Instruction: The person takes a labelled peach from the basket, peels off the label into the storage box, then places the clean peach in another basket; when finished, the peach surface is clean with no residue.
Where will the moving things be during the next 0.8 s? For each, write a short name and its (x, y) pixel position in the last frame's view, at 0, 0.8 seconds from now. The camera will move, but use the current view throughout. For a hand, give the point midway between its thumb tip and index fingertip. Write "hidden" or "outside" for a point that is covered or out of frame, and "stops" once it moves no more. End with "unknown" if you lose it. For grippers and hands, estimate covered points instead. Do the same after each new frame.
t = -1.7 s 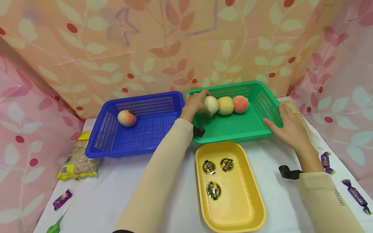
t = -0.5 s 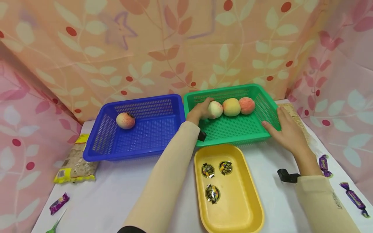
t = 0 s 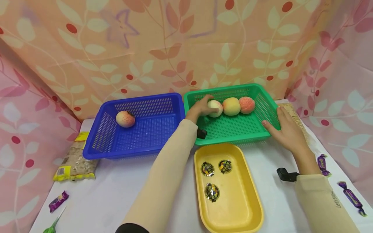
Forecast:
left hand: (215, 102) (215, 94)

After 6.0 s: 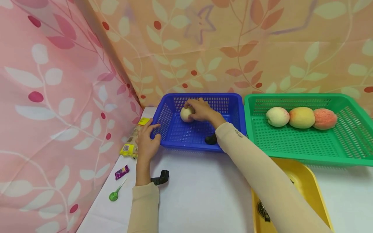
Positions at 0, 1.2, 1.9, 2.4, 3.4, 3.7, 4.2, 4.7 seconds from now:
pink and cream peach: (188, 115) (196, 117) (195, 102) (210, 110) (214, 176) (213, 183) (214, 183) (220, 177)
right hand: (186, 112) (193, 114) (191, 101) (207, 109) (211, 179) (210, 186) (211, 182) (220, 175)

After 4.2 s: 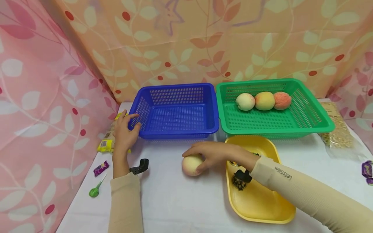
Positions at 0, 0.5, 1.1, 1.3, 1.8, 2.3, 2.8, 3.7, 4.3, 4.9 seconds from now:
pink and cream peach: (192, 165) (197, 159) (201, 156) (201, 154) (201, 154) (200, 156) (201, 158) (204, 160) stops
round black and gold label: hidden hidden hidden hidden hidden (200, 160) (201, 159) (207, 159) (208, 163) (230, 154)
left hand: (136, 118) (176, 134) (192, 159) (193, 157) (199, 154) (199, 155) (196, 163) (206, 163) stops
right hand: (190, 165) (197, 158) (203, 155) (203, 151) (199, 153) (199, 158) (201, 160) (200, 159) (203, 160) (226, 149)

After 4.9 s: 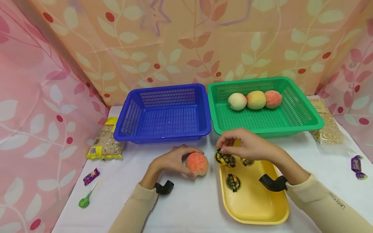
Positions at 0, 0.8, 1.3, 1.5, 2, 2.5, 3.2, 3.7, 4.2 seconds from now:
pink and cream peach: (197, 164) (197, 164) (197, 164) (197, 164) (197, 164) (197, 164) (197, 162) (225, 105) (225, 102)
round black and gold label: (223, 157) (241, 165) (246, 173) (248, 176) (251, 178) (254, 181) stops
left hand: (198, 167) (199, 167) (198, 166) (198, 166) (198, 166) (198, 167) (199, 163) (226, 107) (225, 104)
right hand: (219, 152) (239, 162) (245, 172) (245, 174) (248, 176) (246, 174) (285, 122) (298, 109) (295, 114)

